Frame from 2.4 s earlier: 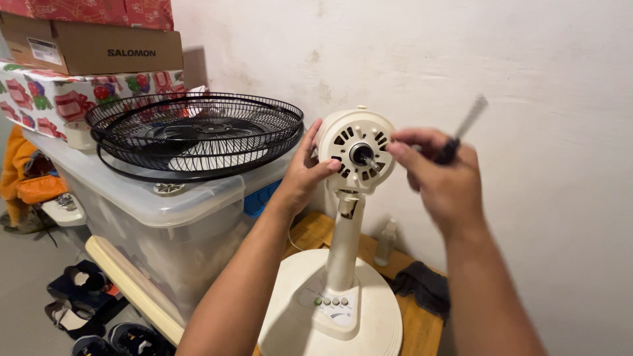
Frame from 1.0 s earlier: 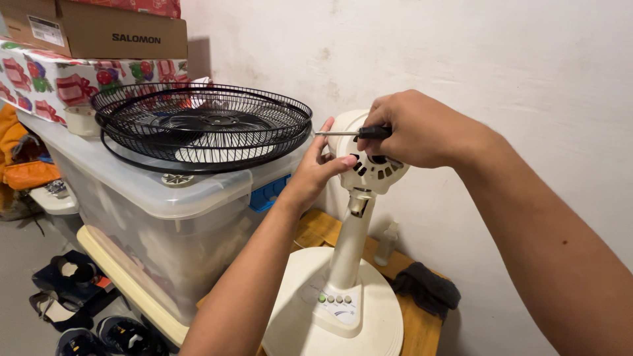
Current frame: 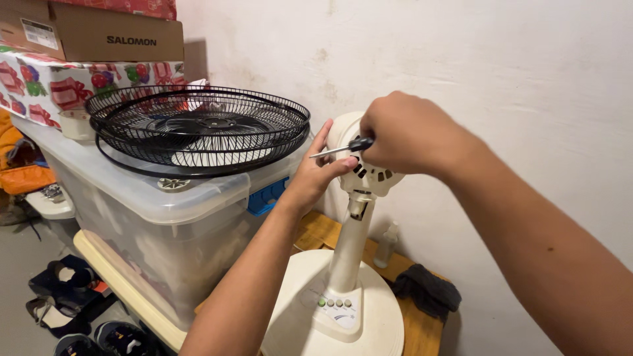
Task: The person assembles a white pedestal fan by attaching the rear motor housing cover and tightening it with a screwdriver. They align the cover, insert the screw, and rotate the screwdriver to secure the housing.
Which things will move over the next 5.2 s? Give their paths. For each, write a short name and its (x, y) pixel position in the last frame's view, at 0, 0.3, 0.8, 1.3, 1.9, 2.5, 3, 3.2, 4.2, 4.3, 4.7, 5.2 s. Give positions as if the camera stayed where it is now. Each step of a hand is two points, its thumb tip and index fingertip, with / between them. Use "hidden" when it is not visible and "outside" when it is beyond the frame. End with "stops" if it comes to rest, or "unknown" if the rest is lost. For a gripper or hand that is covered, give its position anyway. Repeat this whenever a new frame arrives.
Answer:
black-handled screwdriver: (351, 147) (343, 156) (343, 164) (344, 167) (343, 164) (342, 172) (343, 171) (343, 170) (346, 167) (353, 159) (401, 105) (380, 209)
left hand: (353, 164)/(331, 122) (351, 165)/(332, 121) (351, 165)/(331, 121) (350, 161)/(330, 122) (349, 166)/(330, 123) (344, 159)/(332, 126) (345, 158)/(332, 125) (346, 157)/(333, 124) (345, 160)/(333, 127) (345, 161)/(333, 125) (335, 146)/(329, 122) (313, 158)/(321, 171)
right hand: (371, 156)/(378, 146) (361, 161)/(373, 151) (375, 161)/(380, 162) (376, 163)/(378, 163) (372, 158)/(374, 156) (370, 163)/(375, 164) (372, 161)/(376, 162) (370, 159)/(377, 161) (375, 160)/(379, 158) (362, 168)/(376, 156) (416, 113)/(403, 114) (390, 217)/(373, 218)

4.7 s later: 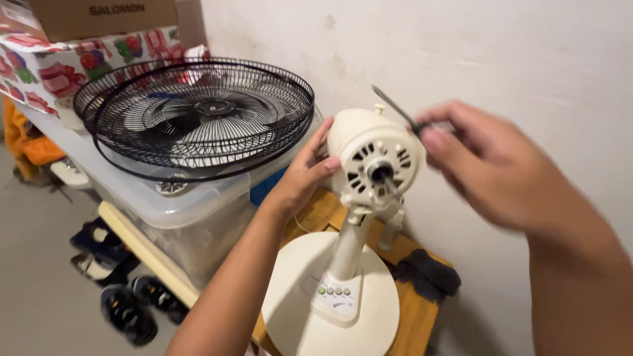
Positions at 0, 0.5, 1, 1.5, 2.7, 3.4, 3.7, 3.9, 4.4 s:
black-handled screwdriver: (413, 126) (385, 231) (372, 228) (371, 228) (369, 243) stops
left hand: (336, 159)/(331, 120) (313, 165)/(322, 177) (365, 206)/(377, 219) (366, 205)/(381, 215) (367, 209)/(375, 225) (370, 207)/(378, 223) (372, 208)/(378, 224) (369, 213)/(377, 227) (367, 215)/(378, 228)
right hand: (431, 139)/(415, 134) (395, 245)/(377, 240) (373, 242)/(374, 236) (375, 244)/(366, 250) (372, 246)/(357, 253) (376, 246)/(357, 255) (376, 245)/(357, 247) (376, 246)/(357, 256) (373, 246)/(364, 255)

